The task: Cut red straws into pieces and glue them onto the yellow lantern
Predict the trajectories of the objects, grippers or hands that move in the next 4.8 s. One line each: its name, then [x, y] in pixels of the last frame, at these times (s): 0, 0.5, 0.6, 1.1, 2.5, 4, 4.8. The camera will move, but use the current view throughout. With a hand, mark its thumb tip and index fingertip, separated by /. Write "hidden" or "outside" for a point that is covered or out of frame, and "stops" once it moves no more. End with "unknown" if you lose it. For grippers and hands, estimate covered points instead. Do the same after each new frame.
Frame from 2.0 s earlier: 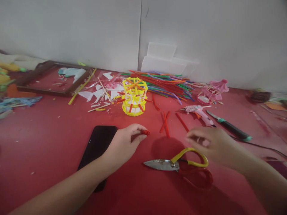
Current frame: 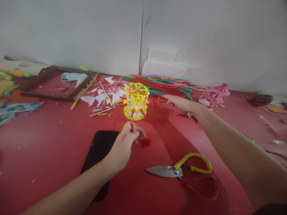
bunch of long red straws: [163, 102] [160, 110] [160, 114] [159, 151] [170, 147] [160, 143] [159, 140]
single short red straw piece: hidden hidden [140, 136] [136, 129] [138, 127] [133, 125] [130, 125]
left hand: [139, 132]/[136, 135] [141, 139]/[144, 143] [141, 137]/[140, 141] [156, 140]/[139, 138] [150, 131]/[142, 140] [154, 138]/[136, 138] [153, 136]/[133, 137]
right hand: [167, 102]/[158, 98] [163, 112]/[157, 110] [161, 114]/[156, 113] [153, 157]/[153, 161] [161, 136]/[157, 143] [156, 143]/[154, 152] [157, 143]/[153, 150]

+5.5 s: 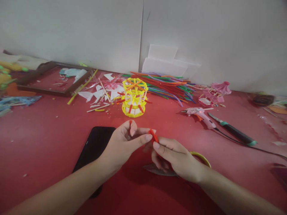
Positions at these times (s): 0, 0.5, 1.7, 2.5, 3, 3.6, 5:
bunch of long red straws: [154, 138] [155, 152] [154, 157] [148, 165] [145, 167] [141, 179] [163, 123]
single short red straw piece: [130, 122] [127, 122] [130, 124] [134, 126] [134, 127] [138, 129] [131, 123]
left hand: [153, 137]/[133, 136] [149, 133]/[129, 135] [152, 137]/[132, 138] [153, 141]/[133, 139] [154, 140]/[133, 139] [159, 154]/[136, 142] [143, 126]/[130, 136]
right hand: [152, 142]/[148, 156] [157, 135]/[157, 149] [155, 141]/[154, 142] [154, 147]/[150, 134] [154, 148]/[149, 137] [152, 152]/[154, 150] [180, 112]/[183, 113]

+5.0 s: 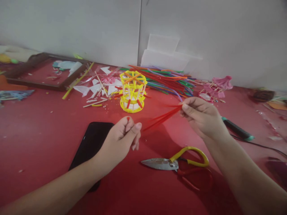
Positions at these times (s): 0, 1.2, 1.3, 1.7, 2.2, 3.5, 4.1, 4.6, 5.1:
bunch of long red straws: [161, 118] [154, 135] [154, 134] [154, 136] [154, 142] [153, 141] [154, 141] [152, 137] [151, 134]
single short red straw piece: [128, 119] [133, 125] [133, 125] [133, 125] [124, 135] [139, 129] [140, 131] [134, 124] [132, 122]
left hand: [141, 122]/[128, 131] [151, 135]/[134, 139] [151, 137]/[134, 140] [155, 137]/[134, 140] [148, 142]/[130, 150] [153, 140]/[139, 146] [154, 141]/[142, 149] [155, 136]/[138, 139] [152, 131]/[136, 136]
right hand: [179, 107]/[182, 108] [157, 135]/[157, 131] [158, 136]/[158, 133] [159, 138]/[156, 136] [155, 147]/[156, 136] [155, 136]/[151, 136] [157, 141]/[151, 134] [159, 135]/[151, 134] [157, 135]/[157, 131]

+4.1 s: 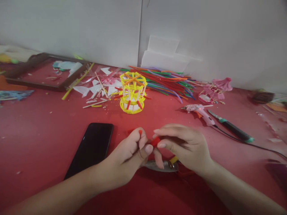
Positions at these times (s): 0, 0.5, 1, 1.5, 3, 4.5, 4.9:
bunch of long red straws: [155, 143] [152, 139] [151, 136] [155, 139] [150, 105] [143, 121] [143, 124]
single short red straw piece: [140, 133] [135, 125] [132, 123] [132, 128] hidden hidden hidden
left hand: [154, 142]/[142, 151] [155, 137]/[138, 140] [152, 133]/[136, 138] [155, 140]/[137, 144] [141, 124]/[145, 131] [154, 135]/[152, 132] [152, 137]/[136, 110]
right hand: [158, 143]/[152, 136] [160, 137]/[151, 136] [157, 137]/[157, 133] [156, 144]/[159, 144] [168, 119]/[168, 120] [157, 135]/[156, 139] [155, 136]/[155, 142]

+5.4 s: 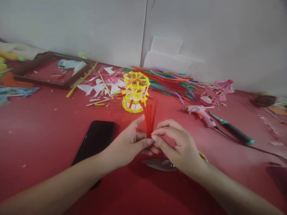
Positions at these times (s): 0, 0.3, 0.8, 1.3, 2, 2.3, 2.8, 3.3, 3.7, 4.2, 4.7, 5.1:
bunch of long red straws: [149, 121] [143, 118] [144, 120] [146, 120] [145, 121] [145, 121] [144, 123] [129, 126] [139, 121] [143, 118] stops
left hand: [158, 138]/[148, 120] [155, 133]/[152, 128] [155, 137]/[156, 130] [158, 141]/[158, 133] [157, 141]/[157, 129] [156, 143]/[156, 132] [158, 147]/[155, 138] [154, 144]/[148, 140] [156, 141]/[152, 133] [154, 137]/[150, 137] [155, 137]/[155, 137] [155, 136]/[154, 141]
right hand: [156, 135]/[153, 138] [147, 151]/[148, 129] [150, 145]/[148, 132] [151, 145]/[150, 129] [153, 149]/[149, 137] [152, 151]/[149, 138] [153, 150]/[152, 140] [150, 146]/[151, 141] [156, 147]/[152, 148] [159, 150]/[149, 146] [159, 149]/[150, 147] [159, 144]/[157, 146]

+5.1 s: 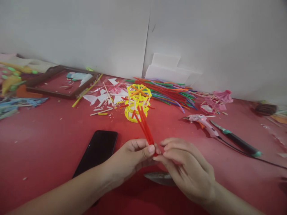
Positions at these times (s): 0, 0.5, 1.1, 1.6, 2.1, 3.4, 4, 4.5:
bunch of long red straws: [145, 128] [143, 128] [139, 129] [140, 130] [146, 126] [145, 124] [151, 128] [156, 134]
scissors with yellow and red handles: [170, 180] [170, 180] [170, 180] [170, 180] [170, 180] [170, 180] [170, 180] [181, 181]
left hand: [158, 148]/[158, 153] [157, 149]/[157, 153] [158, 149]/[158, 157] [156, 150]/[158, 156] [159, 147]/[156, 145] [154, 146]/[151, 136] [157, 151]/[157, 140] [157, 155]/[160, 147]
right hand: [163, 155]/[161, 158] [158, 155]/[160, 157] [152, 154]/[154, 156] [153, 154]/[153, 163] [158, 150]/[157, 161] [154, 151]/[154, 155] [184, 162]/[187, 167] [208, 190]/[194, 180]

